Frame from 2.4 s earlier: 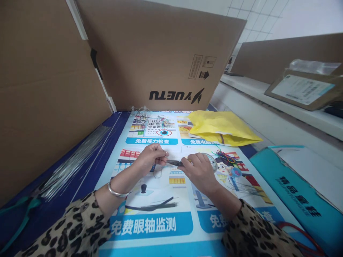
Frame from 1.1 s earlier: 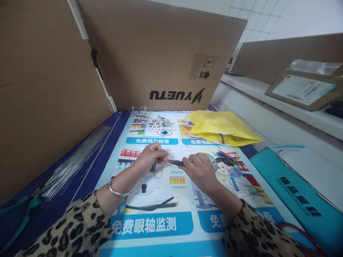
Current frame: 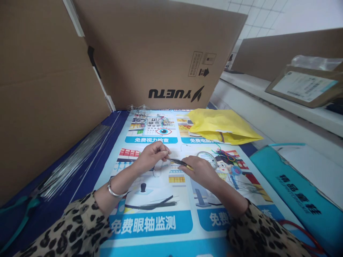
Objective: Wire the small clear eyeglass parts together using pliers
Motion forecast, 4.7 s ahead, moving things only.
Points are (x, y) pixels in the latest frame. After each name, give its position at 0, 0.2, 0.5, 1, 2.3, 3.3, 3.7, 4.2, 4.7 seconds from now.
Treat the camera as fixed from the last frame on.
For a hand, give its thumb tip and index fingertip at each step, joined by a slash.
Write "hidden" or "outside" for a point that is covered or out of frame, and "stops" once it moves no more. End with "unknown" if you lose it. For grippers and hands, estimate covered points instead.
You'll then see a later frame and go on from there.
left hand: (168, 152)/(166, 155) (167, 150)/(162, 152) (166, 150)/(160, 152) (169, 156)/(163, 156) (168, 155)/(167, 159) (165, 148)/(160, 151) (167, 149)/(161, 151) (169, 154)/(170, 153) (169, 153)/(167, 156)

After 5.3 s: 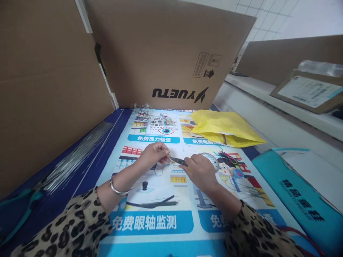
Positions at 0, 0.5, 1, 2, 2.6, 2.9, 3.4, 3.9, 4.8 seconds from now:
left hand: (171, 151)/(168, 153) (168, 152)/(169, 154) (170, 147)/(170, 152) (170, 151)/(172, 154) (171, 152)/(173, 156) (168, 149)/(172, 150) (172, 154)/(176, 153) (159, 151)/(160, 150) (164, 152)/(161, 155)

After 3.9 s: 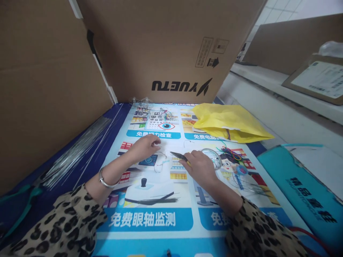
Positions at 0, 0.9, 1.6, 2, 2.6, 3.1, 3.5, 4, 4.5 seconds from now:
left hand: (158, 147)/(160, 145) (163, 148)/(160, 151) (162, 144)/(159, 149) (163, 146)/(160, 149) (162, 147)/(160, 151) (163, 147)/(160, 152) (164, 149)/(162, 151) (166, 150)/(166, 155) (165, 151)/(163, 155)

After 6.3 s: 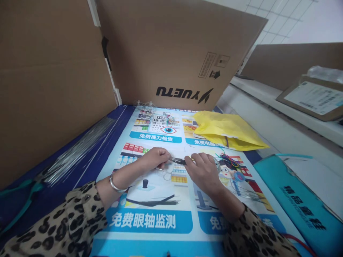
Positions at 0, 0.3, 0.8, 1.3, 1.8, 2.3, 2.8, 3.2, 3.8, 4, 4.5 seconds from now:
left hand: (170, 157)/(169, 161) (174, 161)/(172, 164) (171, 151)/(169, 155) (172, 155)/(169, 159) (170, 157)/(169, 161) (170, 159)/(169, 163) (171, 159)/(169, 164) (171, 161)/(168, 165) (171, 163)/(167, 167) stops
right hand: (187, 162)/(187, 160) (185, 162)/(186, 159) (186, 163)/(186, 159) (186, 162)/(186, 159) (187, 163)/(188, 159) (188, 162)/(188, 160) (191, 162)/(188, 160) (190, 162)/(188, 161) (189, 163)/(188, 165) (189, 164)/(189, 166) (187, 165)/(189, 168)

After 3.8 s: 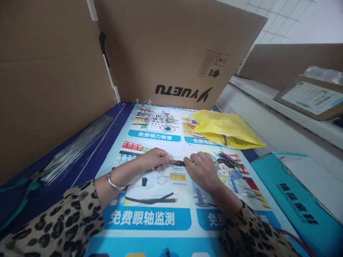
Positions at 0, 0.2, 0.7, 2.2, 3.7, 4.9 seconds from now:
right hand: (188, 161)/(187, 163) (187, 162)/(188, 164) (186, 164)/(187, 166) (182, 168)/(184, 168) (186, 164)/(186, 163) (183, 164)/(184, 163)

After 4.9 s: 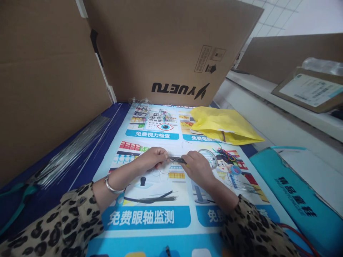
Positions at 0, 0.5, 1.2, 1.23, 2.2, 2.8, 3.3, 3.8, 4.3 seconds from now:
small clear wire eyeglass frame: (165, 165) (166, 163) (172, 170) (172, 170) (171, 172) (171, 169) (171, 173) (172, 175) (173, 171)
left hand: (170, 157)/(166, 161) (169, 152)/(167, 156) (175, 161)/(173, 163) (175, 161)/(174, 163) (174, 161)/(171, 164) (171, 163)/(170, 164) (172, 167)/(170, 168) stops
right hand: (182, 162)/(183, 161) (180, 161)/(180, 156) (181, 160)/(180, 162) (181, 161)/(180, 162) (176, 166)/(176, 161) (178, 165)/(176, 161) (178, 167)/(177, 166) (178, 169)/(177, 168) (181, 167)/(181, 168)

